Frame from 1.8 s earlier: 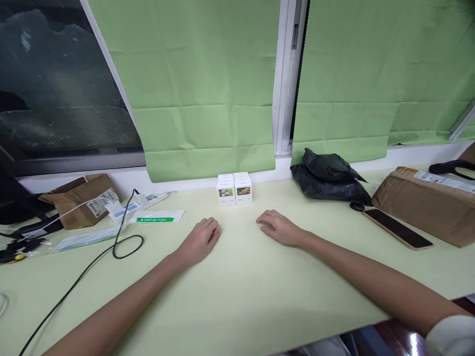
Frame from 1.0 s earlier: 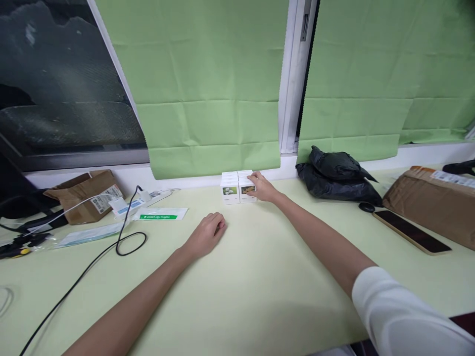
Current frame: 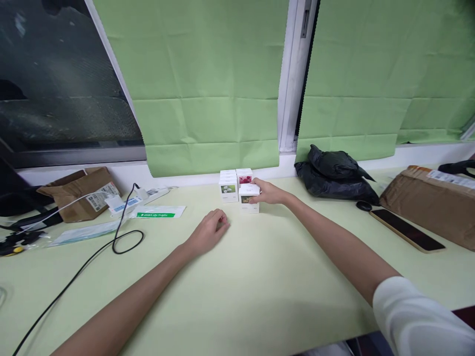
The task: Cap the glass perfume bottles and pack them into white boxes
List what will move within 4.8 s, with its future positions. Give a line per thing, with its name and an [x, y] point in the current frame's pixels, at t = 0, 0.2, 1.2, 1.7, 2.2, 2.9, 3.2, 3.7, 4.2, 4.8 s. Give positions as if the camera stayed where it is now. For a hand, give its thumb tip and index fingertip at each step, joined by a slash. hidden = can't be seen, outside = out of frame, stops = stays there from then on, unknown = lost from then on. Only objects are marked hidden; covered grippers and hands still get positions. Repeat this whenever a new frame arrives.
white perfume box with yellow-brown picture: [249, 201] [250, 201] [248, 200] [248, 197] [249, 196] [252, 193] [255, 191] [245, 205] [231, 220] [228, 211]
white perfume box with yellow-brown picture: [249, 187] [250, 186] [260, 204] [267, 202] [271, 202] [271, 202] [273, 197] [266, 208] [256, 224] [249, 214]
left hand: [227, 224]/[224, 225] [233, 219]/[233, 210] [232, 218]/[235, 210] [230, 221]/[234, 215] [230, 221]/[233, 216] [221, 224]/[223, 218] [220, 224]/[222, 219] [226, 224]/[222, 208] [235, 224]/[233, 212] [232, 216]/[229, 204]
right hand: [250, 203]/[249, 189] [250, 202]/[249, 188] [251, 203]/[242, 187] [248, 200]/[251, 189] [247, 197]/[255, 190] [251, 194]/[257, 186] [253, 191]/[259, 184] [245, 203]/[249, 197] [235, 223]/[237, 206] [233, 212]/[234, 202]

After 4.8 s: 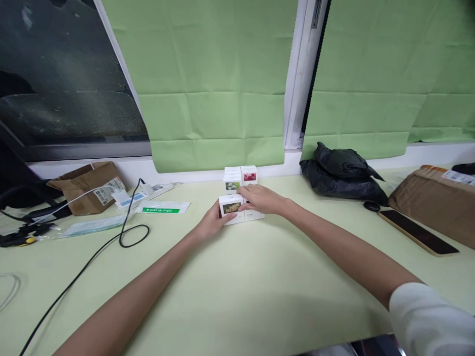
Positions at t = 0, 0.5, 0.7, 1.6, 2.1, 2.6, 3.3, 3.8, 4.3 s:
white perfume box with yellow-brown picture: [232, 209] [227, 212] [226, 214] [245, 228] [246, 231] [239, 234] stops
left hand: [237, 213]/[233, 202] [231, 216]/[227, 208] [230, 219]/[223, 215] [256, 249]/[243, 218] [255, 248]/[243, 221] [253, 239]/[237, 220] [236, 241]/[237, 223] [244, 235]/[233, 208] [247, 235]/[232, 209]
right hand: [238, 210]/[238, 199] [231, 202]/[232, 203] [234, 210]/[233, 207] [254, 223]/[251, 213] [259, 228]/[252, 214] [260, 228]/[244, 224] [254, 234]/[246, 236] [254, 246]/[247, 247] [254, 233]/[243, 220]

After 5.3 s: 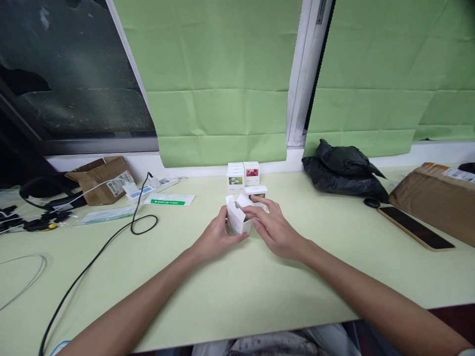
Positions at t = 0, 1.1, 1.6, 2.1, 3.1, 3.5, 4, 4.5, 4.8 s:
white perfume box with yellow-brown picture: [238, 219] [249, 226] [248, 225] [245, 222] [215, 202] [218, 201] stops
round glass perfume bottle: hidden hidden hidden hidden [266, 215] [264, 222] [258, 224] [248, 228] [247, 229]
gold perfume cap: hidden hidden hidden hidden [272, 198] [266, 205] [264, 209] [257, 213] [259, 215]
left hand: [248, 233]/[240, 213] [244, 241]/[247, 212] [243, 241]/[246, 211] [241, 239]/[242, 209] [226, 211]/[211, 197] [232, 211]/[211, 198] [231, 217]/[222, 203] [252, 232]/[247, 230] [251, 231]/[247, 228]
right hand: [255, 223]/[240, 210] [257, 228]/[255, 230] [258, 228]/[252, 226] [261, 218]/[257, 218] [269, 200]/[267, 199] [265, 210]/[261, 205] [262, 214]/[260, 212] [258, 218]/[255, 214] [258, 219]/[253, 216]

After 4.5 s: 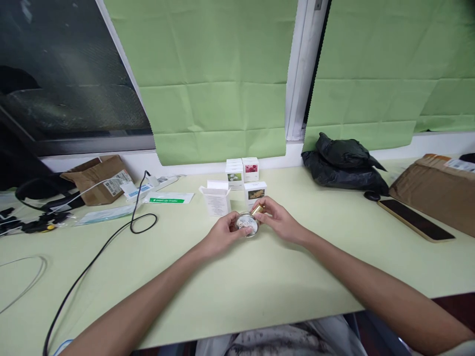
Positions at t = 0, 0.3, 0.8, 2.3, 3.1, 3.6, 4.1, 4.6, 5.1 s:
gold perfume cap: [257, 210] [258, 211] [261, 212] [266, 209] [282, 206] [280, 204] [277, 203] stops
small gold sprayer collar: hidden hidden hidden hidden hidden hidden [254, 206] [275, 216] [278, 210]
right hand: [257, 214]/[254, 210] [257, 215]/[253, 212] [258, 216]/[259, 217] [263, 216]/[264, 214] [283, 209]/[285, 208] [271, 209]/[271, 202] [259, 206]/[257, 209] [288, 212]/[289, 215] [269, 216]/[270, 218]

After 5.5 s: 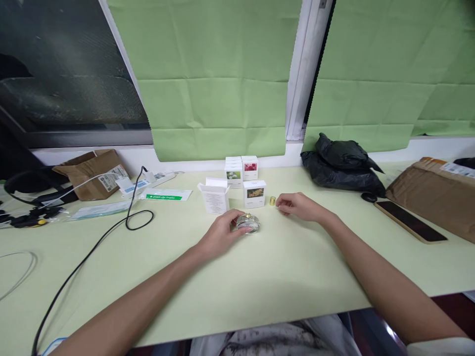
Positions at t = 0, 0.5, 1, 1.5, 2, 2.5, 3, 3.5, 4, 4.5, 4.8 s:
round glass perfume bottle: [248, 223] [246, 220] [270, 198] [283, 192] stops
left hand: [251, 227]/[248, 222] [249, 224]/[242, 219] [249, 219]/[244, 212] [243, 218]/[242, 218] [244, 221]/[242, 219] [244, 223]/[242, 222] [243, 223]/[241, 223] [228, 209]/[221, 205] [225, 207]/[216, 198] [217, 199]/[213, 190] [219, 209]/[223, 196]
right hand: [281, 207]/[279, 209] [276, 212]/[276, 208] [275, 199]/[274, 193] [283, 191]/[286, 187] [277, 206]/[280, 208] [274, 200]/[274, 198] [279, 201]/[285, 200] [262, 203]/[270, 177] [262, 202]/[263, 186] [264, 203]/[267, 186] [256, 213]/[250, 200]

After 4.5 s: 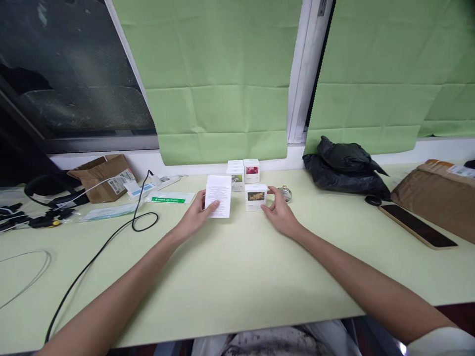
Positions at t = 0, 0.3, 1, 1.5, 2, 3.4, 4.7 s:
white perfume box with yellow-brown picture: [218, 197] [218, 204] [212, 204] [210, 200] [204, 208] stops
white cardboard insert: hidden [241, 204] [254, 194] [246, 232] [240, 228] [158, 240] [152, 237]
left hand: [219, 201]/[215, 193] [221, 211]/[224, 199] [212, 205]/[208, 192] [208, 199]/[203, 196] [234, 216]/[238, 218] [156, 237]/[146, 227] [217, 209]/[198, 200]
right hand: [265, 206]/[268, 189] [257, 216]/[250, 202] [275, 192]/[270, 191] [254, 214]/[256, 218] [254, 211]/[254, 210] [242, 230]/[240, 225] [243, 233]/[241, 229]

